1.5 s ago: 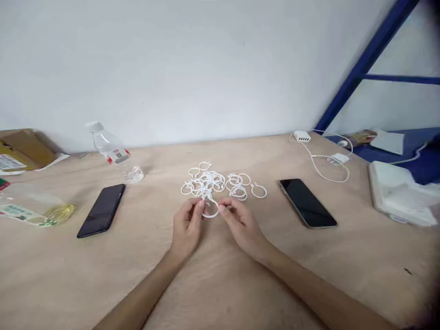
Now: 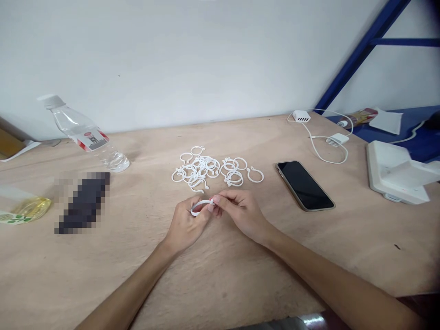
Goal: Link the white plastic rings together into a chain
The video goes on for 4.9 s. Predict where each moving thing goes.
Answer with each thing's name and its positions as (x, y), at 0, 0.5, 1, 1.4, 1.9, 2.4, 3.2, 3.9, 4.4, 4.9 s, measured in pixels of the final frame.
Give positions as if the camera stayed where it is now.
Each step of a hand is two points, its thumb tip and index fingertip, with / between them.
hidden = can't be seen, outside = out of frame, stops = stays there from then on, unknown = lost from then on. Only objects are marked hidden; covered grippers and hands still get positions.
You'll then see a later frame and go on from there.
white plastic ring: (201, 208) (218, 221) stops
white plastic ring: (198, 185) (199, 189) (205, 198) (201, 204) (201, 206) (202, 209) (214, 236) stops
white plastic ring: (234, 178) (234, 178) (234, 178) (234, 178) (234, 178) (234, 178) (222, 189) (213, 190) (210, 192) (209, 197)
white plastic ring: hidden hidden hidden hidden hidden hidden (213, 191) (207, 206) (188, 192) (186, 194)
left hand: (212, 202)/(208, 215) (197, 195)/(200, 192) (207, 200)/(204, 194) (206, 201)/(196, 214) (208, 202)/(194, 216) (209, 204)/(197, 217) (210, 202)/(211, 188) (207, 202)/(208, 201) (187, 188)/(187, 179) (206, 203)/(208, 209)
right hand: (212, 196)/(209, 208) (219, 195)/(215, 204) (212, 195)/(206, 196) (215, 193)/(208, 207) (214, 197)/(210, 212) (238, 181)/(235, 180) (226, 179)/(226, 178) (216, 192)/(215, 185) (218, 189)/(214, 183) (213, 191)/(206, 194)

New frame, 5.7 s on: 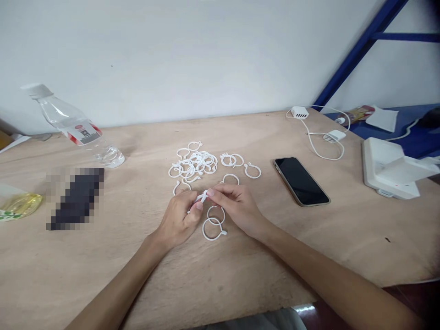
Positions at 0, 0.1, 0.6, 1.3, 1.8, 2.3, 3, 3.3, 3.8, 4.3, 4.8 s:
white plastic ring: (199, 200) (199, 202) (201, 213) (199, 217) stops
white plastic ring: (182, 190) (182, 190) (182, 190) (200, 205) (198, 198) (198, 207) (196, 203) (200, 211) (198, 211) hidden hidden
white plastic ring: (231, 182) (231, 182) (231, 182) (231, 182) (231, 182) (231, 182) (231, 180) (227, 182) (202, 197) (199, 199) (196, 202)
left hand: (203, 199)/(193, 214) (207, 200)/(197, 215) (192, 188)/(182, 195) (198, 195)/(200, 207) (193, 193)/(191, 204) (205, 196)/(199, 216) (203, 200)/(198, 204) (209, 205)/(210, 194) (200, 195)/(201, 198) (204, 197)/(206, 204) (205, 199)/(204, 211)
right hand: (208, 190)/(206, 202) (207, 193)/(207, 203) (208, 206)/(205, 210) (211, 185)/(208, 200) (205, 196)/(201, 200) (206, 199)/(204, 195) (221, 183)/(220, 190) (224, 185)/(222, 188) (210, 189)/(205, 192) (208, 191)/(203, 193) (211, 189)/(211, 209)

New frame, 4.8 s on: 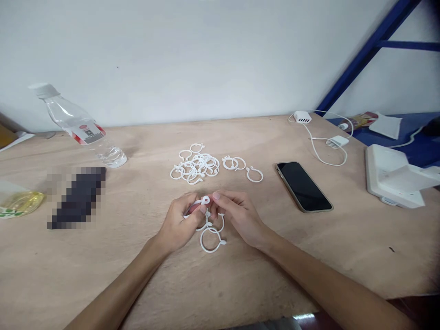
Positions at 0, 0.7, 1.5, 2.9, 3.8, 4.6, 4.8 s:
white plastic ring: (255, 175) (255, 175) (228, 185) (208, 204) (202, 205) (201, 207) hidden
white plastic ring: hidden (230, 163) (230, 163) (230, 163) (230, 163) (209, 188) (204, 198)
left hand: (207, 203)/(205, 214) (206, 205)/(197, 216) (206, 198)/(206, 199) (209, 204)/(207, 213) (207, 201)/(201, 211) (211, 202)/(201, 178) (211, 204)/(208, 187)
right hand: (213, 193)/(213, 213) (221, 185)/(221, 197) (227, 189)/(223, 186) (208, 203)/(199, 206) (227, 179)/(222, 180) (217, 185)/(215, 190) (207, 196)/(207, 204)

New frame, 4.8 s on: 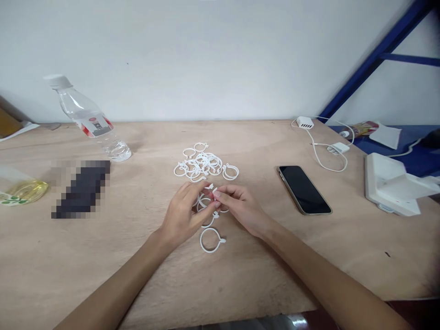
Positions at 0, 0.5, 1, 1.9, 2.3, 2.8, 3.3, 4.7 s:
white plastic ring: (208, 195) (206, 200) (208, 202) (209, 208) hidden hidden hidden hidden
white plastic ring: (231, 171) (231, 171) (231, 171) (208, 186) (207, 201) (207, 200) (207, 205) hidden
white plastic ring: (230, 174) (230, 174) (230, 174) (230, 174) (230, 174) (230, 174) (230, 174) (209, 199)
left hand: (214, 201)/(213, 185) (212, 200)/(216, 204) (212, 204)/(214, 207) (207, 189)/(209, 185) (213, 204)/(217, 188) (208, 195)/(205, 212) (212, 202)/(206, 214) (217, 207)/(215, 186)
right hand: (213, 193)/(211, 201) (215, 192)/(211, 197) (221, 185)/(219, 192) (215, 194)/(212, 196) (216, 188)/(216, 198) (213, 193)/(210, 199) (218, 190)/(217, 205) (221, 196)/(213, 196)

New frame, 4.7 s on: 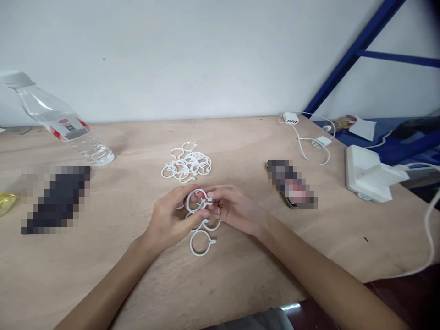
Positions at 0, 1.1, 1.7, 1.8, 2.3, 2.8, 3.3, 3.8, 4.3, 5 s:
white plastic ring: (197, 201) (193, 199) (192, 205) (192, 206) (179, 235) stops
white plastic ring: hidden hidden hidden hidden hidden (193, 183) (191, 194) (188, 201) (186, 205) (189, 205)
left hand: (206, 208)/(203, 187) (196, 199)/(198, 200) (200, 201)/(192, 217) (198, 201)/(193, 216) (188, 191)/(192, 184) (190, 192)/(195, 184) (191, 195)/(195, 185) (194, 199)/(184, 212) (190, 200)/(180, 213) (198, 199)/(198, 188)
right hand: (208, 197)/(200, 198) (204, 187)/(203, 201) (200, 194)/(204, 205) (200, 194)/(206, 207) (203, 200)/(198, 204) (198, 184)/(198, 182) (200, 193)/(201, 196) (198, 184)/(197, 200) (191, 198)/(199, 207) (215, 169)/(213, 170)

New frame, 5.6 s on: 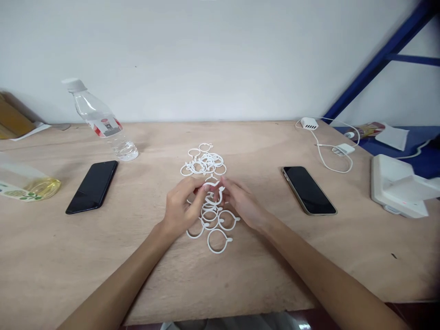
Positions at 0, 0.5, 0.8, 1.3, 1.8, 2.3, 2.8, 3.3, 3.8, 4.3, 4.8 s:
white plastic ring: (214, 193) (209, 192) (205, 194) (206, 196) (207, 203) hidden hidden hidden hidden hidden hidden
white plastic ring: (219, 169) (219, 169) (219, 169) (219, 169) (220, 171) (216, 172) (205, 186) (205, 193) (205, 196) hidden hidden
white plastic ring: hidden hidden hidden hidden hidden hidden hidden hidden (211, 164) (212, 173) (222, 179)
left hand: (207, 188)/(210, 188) (213, 193)/(208, 191) (210, 189)/(209, 200) (211, 196)/(205, 204) (216, 200)/(217, 184) (209, 187)/(213, 188) (208, 187)/(213, 190) (208, 193)/(206, 201) (212, 194)/(215, 192) (207, 188)/(210, 177) (209, 187)/(209, 175)
right hand: (220, 176)/(215, 189) (217, 181)/(218, 188) (215, 187)/(214, 193) (215, 185)/(215, 195) (225, 177)/(221, 178) (222, 172)/(223, 175) (216, 179)/(213, 181) (208, 186)/(210, 194) (213, 169)/(209, 169) (210, 168)/(223, 179) (223, 172)/(235, 177)

